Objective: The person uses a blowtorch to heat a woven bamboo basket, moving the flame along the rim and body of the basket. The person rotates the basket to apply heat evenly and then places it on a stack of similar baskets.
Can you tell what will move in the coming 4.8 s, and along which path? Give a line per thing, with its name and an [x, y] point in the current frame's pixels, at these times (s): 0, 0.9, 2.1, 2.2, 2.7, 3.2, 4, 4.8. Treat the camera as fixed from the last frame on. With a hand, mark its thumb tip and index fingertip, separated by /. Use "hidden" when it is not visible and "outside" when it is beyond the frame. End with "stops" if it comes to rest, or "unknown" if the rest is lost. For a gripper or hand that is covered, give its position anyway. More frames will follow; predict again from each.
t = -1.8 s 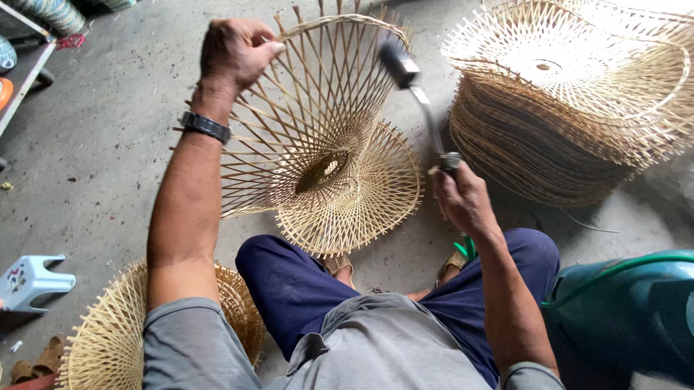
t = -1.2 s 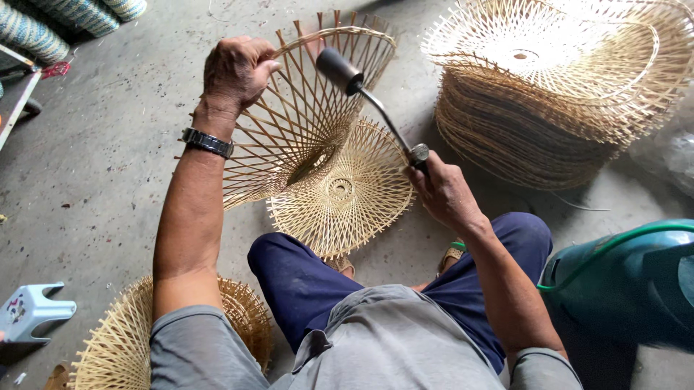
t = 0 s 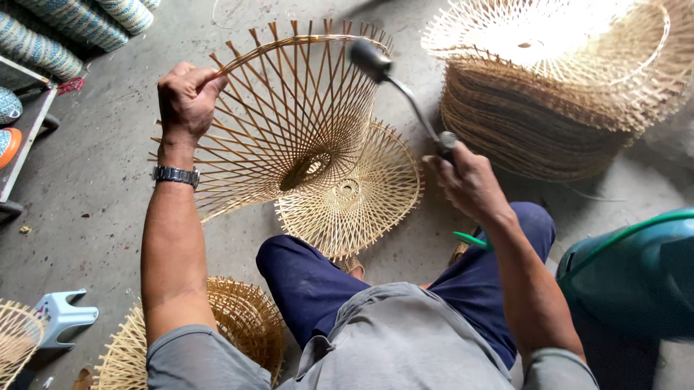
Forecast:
woven bamboo basket: [288, 135] [279, 138] [275, 133] [274, 134] [272, 134] [265, 126] [259, 130] [251, 124]
metal blowtorch with green hose: [414, 106] [404, 97] [434, 92] [435, 85] [429, 93] [423, 88] [433, 90] [439, 99]
crumpled yellow leaf-like scrap: [295, 174] [285, 175] [284, 180] [285, 180] [285, 185] [281, 177] [276, 187] [271, 183]
left hand: [223, 80]/[218, 73] [184, 88]/[174, 89] [143, 101]/[138, 104] [133, 103]/[131, 110] [126, 110]/[127, 116] [122, 112]/[120, 114] [99, 120]/[101, 126] [81, 133]/[83, 132]
right hand: [434, 159]/[437, 159] [427, 149]/[431, 156] [454, 139]/[456, 152] [455, 135]/[457, 151] [451, 139]/[448, 148] [444, 133]/[451, 150] [448, 125]/[456, 144] [453, 132]/[464, 151]

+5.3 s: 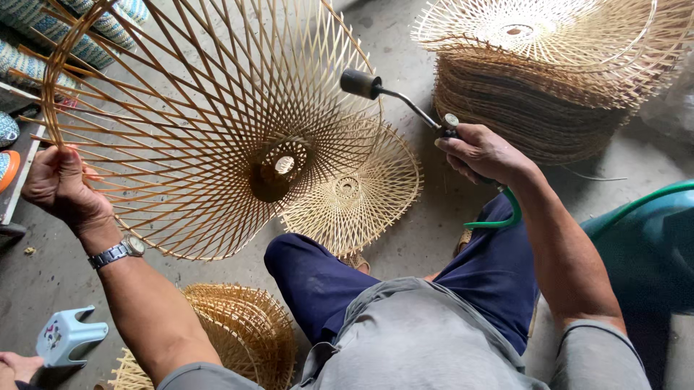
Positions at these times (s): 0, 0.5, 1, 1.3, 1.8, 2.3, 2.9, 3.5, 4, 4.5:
woven bamboo basket: [236, 128] [235, 128] [231, 121] [232, 116] [230, 112] [225, 97] [221, 82] [213, 77] [214, 75] [228, 77]
metal blowtorch with green hose: [414, 106] [421, 103] [431, 105] [428, 111] [426, 122] [417, 134] [409, 145] [393, 173] [399, 169] [410, 140]
crumpled yellow leaf-like scrap: [267, 182] [266, 180] [264, 169] [264, 163] [264, 155] [257, 127] [255, 104] [248, 76] [247, 87] [262, 95]
left hand: [71, 156]/[75, 155] [69, 159]/[74, 160] [59, 158]/[66, 161] [61, 156]/[65, 159] [57, 156]/[59, 160] [33, 143]/[44, 151] [32, 134]/[48, 139] [38, 132]/[56, 136] [35, 136]/[59, 141] [58, 136]/[72, 143]
right hand: [441, 142]/[455, 160] [435, 132]/[449, 148] [447, 139]/[456, 153] [442, 144]/[452, 159] [439, 153]/[448, 168] [428, 165]/[438, 180] [423, 178]/[431, 193] [412, 201]/[421, 213] [418, 195]/[425, 206] [431, 180]/[432, 190]

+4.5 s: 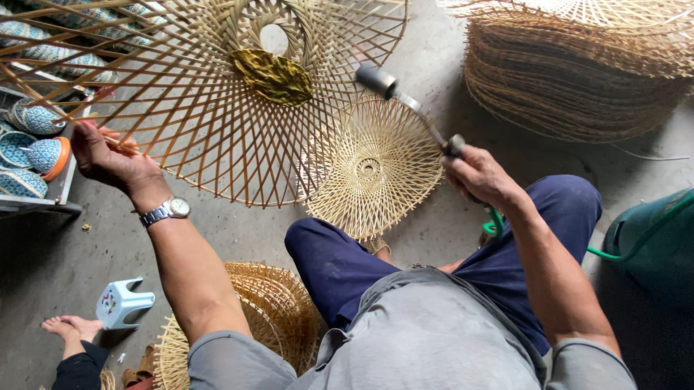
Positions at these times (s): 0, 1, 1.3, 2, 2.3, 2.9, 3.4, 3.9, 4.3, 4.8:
woven bamboo basket: [239, 60] [336, 64] [345, 78] [357, 83] [356, 78] [332, 96] [327, 103] [325, 105] [293, 73] [284, 73]
metal blowtorch with green hose: [425, 119] [390, 28] [398, 37] [506, 68] [437, 63] [415, 66] [387, 67] [407, 74] [527, 125] [399, 147]
crumpled yellow leaf-like scrap: [273, 77] [381, 68] [390, 86] [405, 99] [407, 93] [387, 103] [378, 112] [402, 139] [502, 191] [419, 219]
left hand: [81, 126]/[96, 132] [243, 128]/[250, 127] [261, 133]/[263, 133] [270, 136]/[272, 136] [269, 147]/[272, 146] [266, 173]/[272, 172] [270, 182]/[275, 180] [270, 174]/[274, 172] [202, 127]/[210, 130] [136, 96]/[144, 101]
right hand: [447, 161]/[448, 172] [384, 86]/[399, 77] [407, 89]/[414, 85] [472, 129]/[480, 128] [420, 118]/[428, 113] [398, 119]/[409, 119] [380, 122]/[389, 125] [400, 136]/[411, 134] [507, 176]/[521, 175] [426, 188]/[428, 186]

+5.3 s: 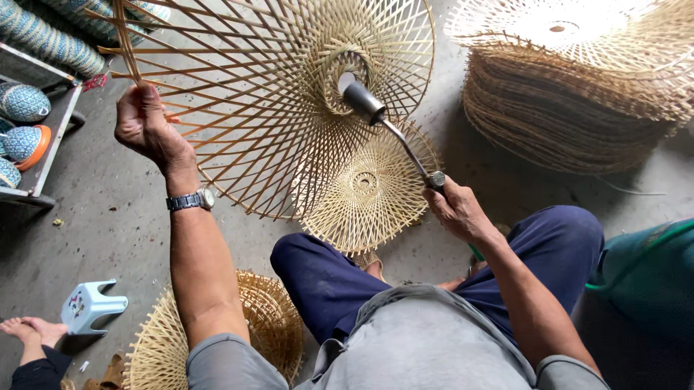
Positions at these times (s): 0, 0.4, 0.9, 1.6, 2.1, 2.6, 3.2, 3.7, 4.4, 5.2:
woven bamboo basket: [304, 81] [298, 86] [292, 92] [300, 96] [288, 97] [282, 102] [296, 106] [314, 101] [332, 103] [351, 91]
metal blowtorch with green hose: [407, 145] [409, 159] [420, 134] [425, 140] [421, 133] [422, 101] [427, 100] [391, 89] [386, 64] [387, 124]
left hand: [146, 85]/[152, 92] [151, 86]/[156, 94] [145, 98]/[151, 105] [151, 98]/[159, 107] [147, 106]/[154, 114] [148, 115]/[151, 122] [165, 119]/[168, 125] [193, 117]/[194, 120] [216, 123]/[217, 125] [237, 118]/[242, 122]
right hand: [427, 191]/[431, 196] [434, 196]/[432, 196] [436, 173]/[441, 184] [439, 179]/[443, 189] [435, 170]/[438, 179] [438, 136]/[447, 151] [441, 140]/[450, 157] [416, 131]/[419, 144] [414, 116]/[410, 124] [414, 178]/[412, 174]

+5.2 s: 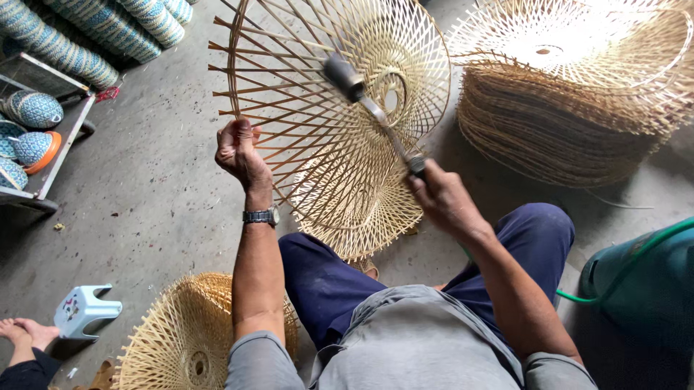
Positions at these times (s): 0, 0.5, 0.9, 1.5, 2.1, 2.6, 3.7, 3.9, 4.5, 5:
woven bamboo basket: [352, 97] [359, 91] [350, 90] [329, 95] [327, 96] [333, 102] [304, 84] [299, 79] [304, 87] [310, 87]
metal blowtorch with green hose: [386, 128] [368, 153] [399, 151] [392, 163] [410, 123] [419, 129] [432, 142] [414, 152] [399, 159] [404, 156]
left hand: [243, 120]/[248, 124] [268, 133]/[271, 135] [263, 139]/[267, 140] [234, 145]/[239, 147] [235, 148]/[238, 148] [227, 150]/[233, 154] [194, 146]/[209, 160] [193, 142]/[207, 154] [188, 139]/[195, 143] [192, 137]/[204, 146]
right hand: [411, 178]/[409, 176] [396, 200]/[398, 198] [423, 200]/[416, 200] [418, 202]/[418, 209] [430, 164]/[426, 169] [440, 170]/[437, 178] [454, 181]/[448, 189] [437, 189]/[444, 205] [431, 196]/[434, 209] [431, 196]/[437, 211]

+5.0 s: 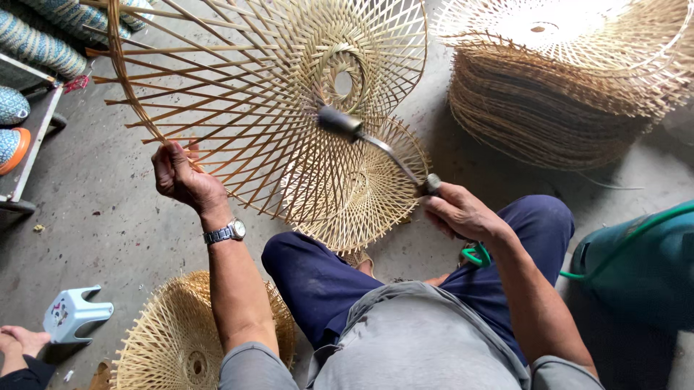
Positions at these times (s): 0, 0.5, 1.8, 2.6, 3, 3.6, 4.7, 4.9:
woven bamboo basket: [295, 87] [277, 87] [253, 77] [243, 80] [246, 80] [265, 80] [288, 88] [288, 89]
metal blowtorch with green hose: [396, 158] [444, 125] [406, 161] [416, 126] [411, 152] [394, 162] [399, 152] [389, 166]
left hand: [170, 145]/[184, 153] [147, 149]/[161, 162] [103, 132]/[108, 132] [89, 132]/[90, 127] [98, 127]/[101, 124] [134, 128]/[143, 129] [172, 134]/[183, 135] [178, 134]/[188, 132]
right hand: [424, 199]/[431, 214] [455, 159]/[459, 172] [427, 187]/[438, 199] [433, 156]/[439, 169] [439, 181]/[448, 196] [423, 196]/[432, 208] [429, 192]/[429, 200] [421, 200]/[422, 204]

